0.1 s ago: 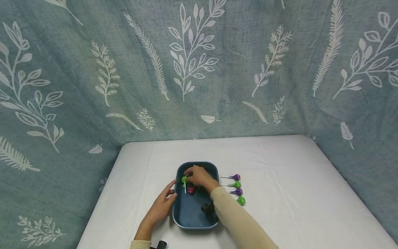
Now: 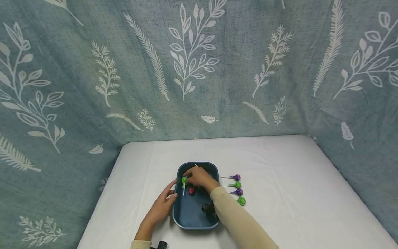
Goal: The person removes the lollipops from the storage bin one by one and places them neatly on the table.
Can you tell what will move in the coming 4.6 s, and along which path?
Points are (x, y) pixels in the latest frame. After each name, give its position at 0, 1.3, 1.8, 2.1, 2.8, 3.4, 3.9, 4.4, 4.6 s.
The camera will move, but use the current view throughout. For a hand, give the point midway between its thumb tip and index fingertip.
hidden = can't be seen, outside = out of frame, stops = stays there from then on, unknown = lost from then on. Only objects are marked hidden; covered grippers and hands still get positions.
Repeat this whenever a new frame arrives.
green lollipop: (184, 182) (191, 177) (210, 175) (225, 178) (241, 201) (242, 210) stops
right hand: (190, 176) (198, 174) (215, 173) (229, 176) (246, 198) (246, 207) (246, 208) (248, 207) (250, 200)

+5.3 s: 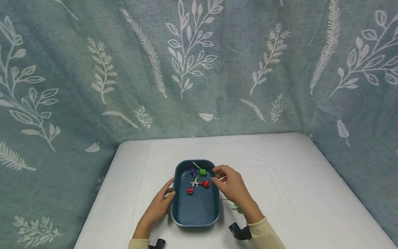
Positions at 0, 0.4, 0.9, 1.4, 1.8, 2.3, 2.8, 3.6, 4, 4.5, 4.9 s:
purple lollipop: (193, 172) (193, 172) (190, 174) (186, 176) (188, 177) (189, 177) (194, 170) (233, 164) (249, 169) (254, 175) (254, 176)
right hand: (217, 174) (199, 166) (195, 168) (194, 171) (194, 174) (195, 174) (200, 168) (237, 162) (254, 167) (260, 174) (259, 174)

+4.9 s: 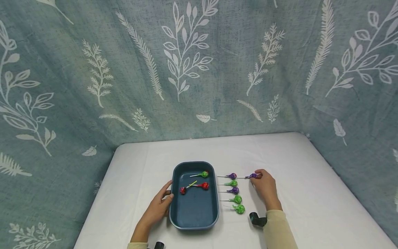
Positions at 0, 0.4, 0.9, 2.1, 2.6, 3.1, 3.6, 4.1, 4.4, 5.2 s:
green lollipop: (203, 174) (203, 174) (203, 174) (203, 174) (195, 176) (194, 175) (190, 176) (189, 178) (189, 174) (201, 166)
right hand: (257, 175) (258, 175) (256, 168) (200, 169) (201, 169) (201, 169) (198, 173) (198, 175) (196, 172) (209, 164)

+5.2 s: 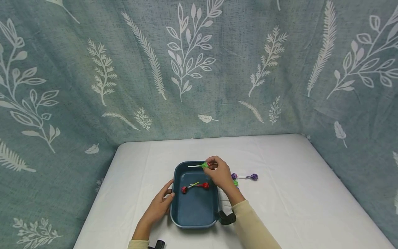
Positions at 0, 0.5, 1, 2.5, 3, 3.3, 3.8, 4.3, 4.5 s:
green lollipop: (203, 165) (230, 170) (250, 179) (253, 184) stops
red lollipop with white stick: (203, 185) (203, 185) (203, 185) (203, 185) (203, 185) (203, 185) (198, 185) (193, 184) (193, 181)
right hand: (210, 164) (235, 168) (255, 177) (254, 171) (221, 165) (205, 170) (203, 179) stops

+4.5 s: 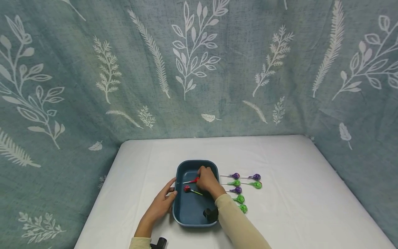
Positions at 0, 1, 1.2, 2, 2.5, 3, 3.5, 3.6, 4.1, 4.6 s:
red lollipop with white stick: (195, 181) (195, 181) (194, 182) (192, 173) (211, 165) (245, 172) (257, 185) (258, 188) (259, 191) (259, 191)
right hand: (203, 177) (202, 179) (201, 178) (197, 171) (216, 163) (248, 170) (260, 182) (261, 185) (264, 189) (264, 189)

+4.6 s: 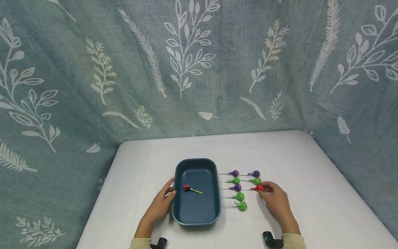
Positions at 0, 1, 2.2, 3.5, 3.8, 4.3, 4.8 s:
red lollipop with yellow stick: (188, 188) (188, 188) (191, 185) (191, 177) (197, 172) (219, 165) (237, 173)
right hand: (263, 186) (206, 165) (195, 181) (198, 174) (203, 169) (222, 164) (240, 171)

